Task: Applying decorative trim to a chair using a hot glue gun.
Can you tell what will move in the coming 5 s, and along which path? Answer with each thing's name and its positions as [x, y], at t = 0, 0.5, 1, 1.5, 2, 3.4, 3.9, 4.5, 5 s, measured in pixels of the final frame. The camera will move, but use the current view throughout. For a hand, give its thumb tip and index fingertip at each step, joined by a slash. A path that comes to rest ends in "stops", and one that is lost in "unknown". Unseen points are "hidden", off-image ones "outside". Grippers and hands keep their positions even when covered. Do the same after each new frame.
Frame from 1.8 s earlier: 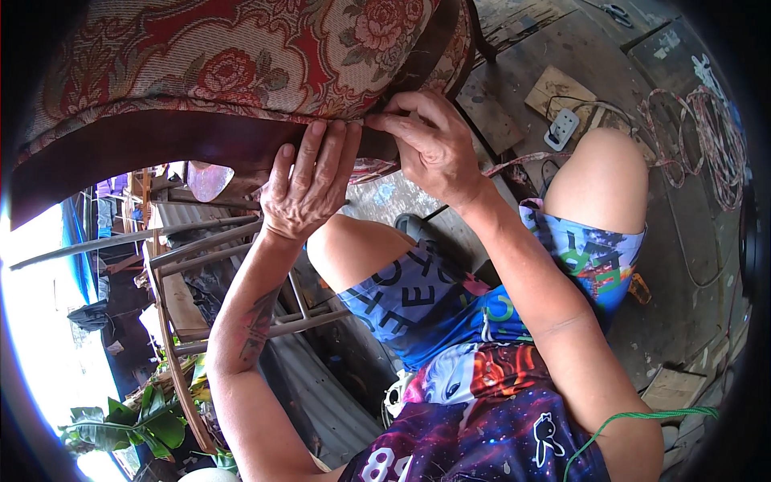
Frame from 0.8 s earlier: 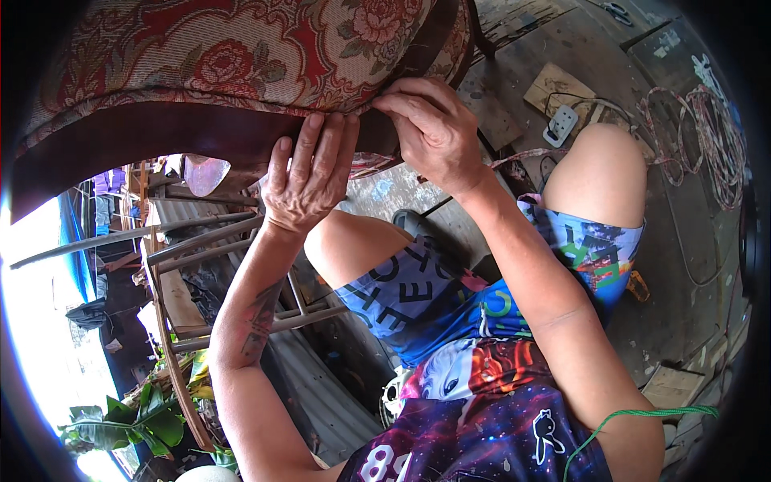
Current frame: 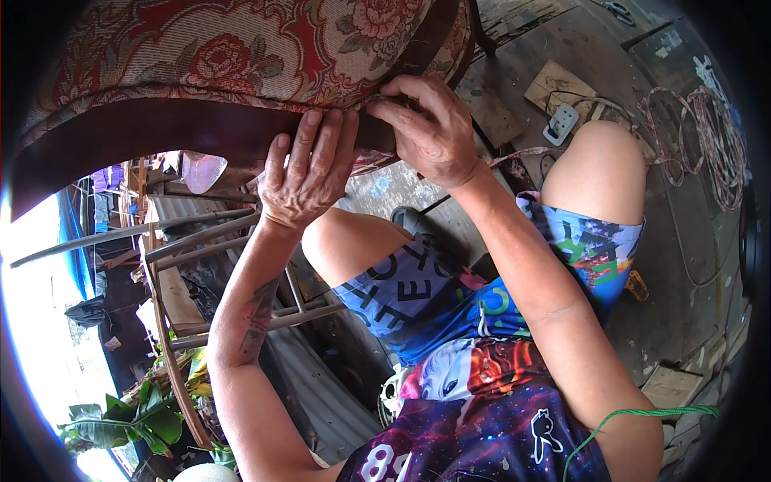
floral fabric piping trim: [361, 105] [364, 105] [364, 97] [371, 93] [368, 93] [416, 105] [390, 84] [375, 87] [359, 93]
left hand: [346, 145]/[351, 116] [355, 146]/[354, 115] [358, 140]/[359, 110] [359, 134]/[362, 103] [351, 139]/[364, 116] [388, 138]/[321, 173] [381, 99]/[301, 135] [355, 102]/[360, 100] [331, 139]/[344, 105]
right hand: [395, 115]/[377, 107] [398, 112]/[375, 102] [399, 116]/[380, 102] [389, 104]/[382, 94] [388, 99]/[386, 93] [418, 88]/[418, 84] [432, 85]/[429, 80] [402, 93]/[400, 85] [384, 96]/[392, 85]

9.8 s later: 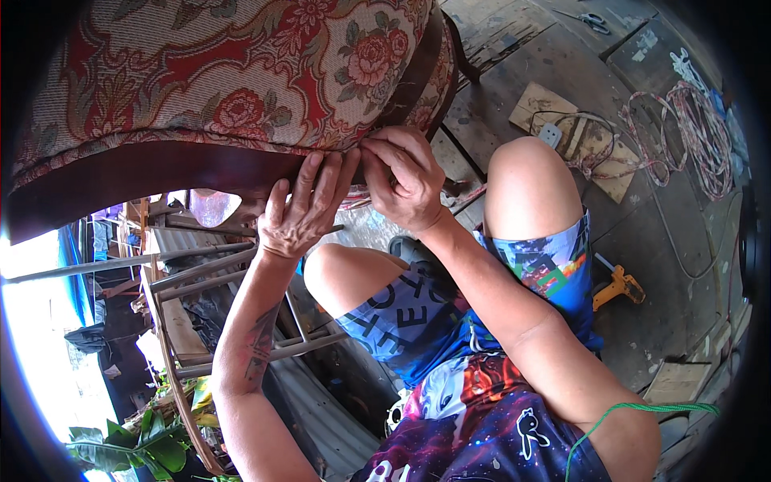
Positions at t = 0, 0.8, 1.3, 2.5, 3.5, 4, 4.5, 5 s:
left hand: [331, 184]/[351, 153] [355, 184]/[353, 155] [354, 183]/[352, 157] stops
right hand: [374, 152]/[371, 142] [387, 145]/[390, 130] [379, 149]/[376, 140] [376, 149]/[380, 148] [382, 143]/[383, 136] [377, 144]/[380, 135] [380, 142]/[387, 140] [374, 147]/[380, 146]

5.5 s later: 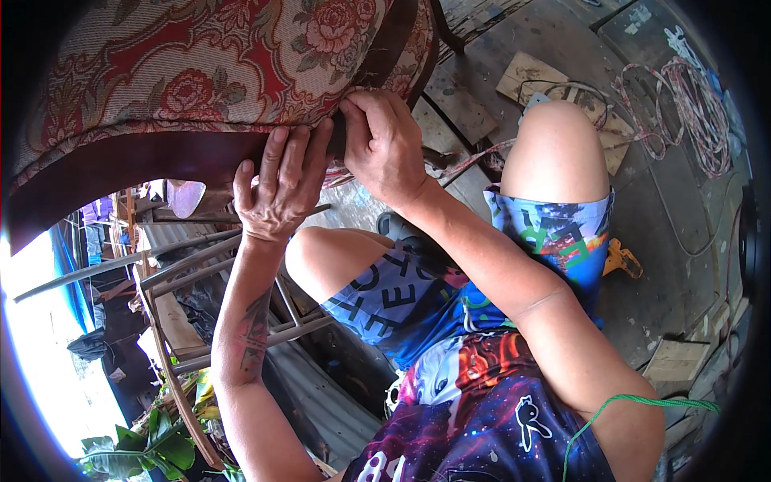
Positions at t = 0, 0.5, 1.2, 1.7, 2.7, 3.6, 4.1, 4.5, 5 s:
floral fabric piping trim: [334, 112] [331, 113] [330, 114] [330, 114] [325, 119] stops
left hand: [327, 152]/[324, 125] [326, 153]/[325, 126] [327, 153]/[326, 126] [325, 153]/[326, 127] [315, 158]/[318, 129] [318, 159]/[316, 131] [316, 160]/[315, 130] [313, 159]/[313, 129] [305, 159]/[311, 132]
right hand: [353, 106]/[354, 99] [351, 110]/[348, 102] [349, 108]/[353, 104] [347, 112]/[350, 106] [340, 118]/[344, 105] [336, 123]/[342, 108] [336, 121]/[342, 108] stops

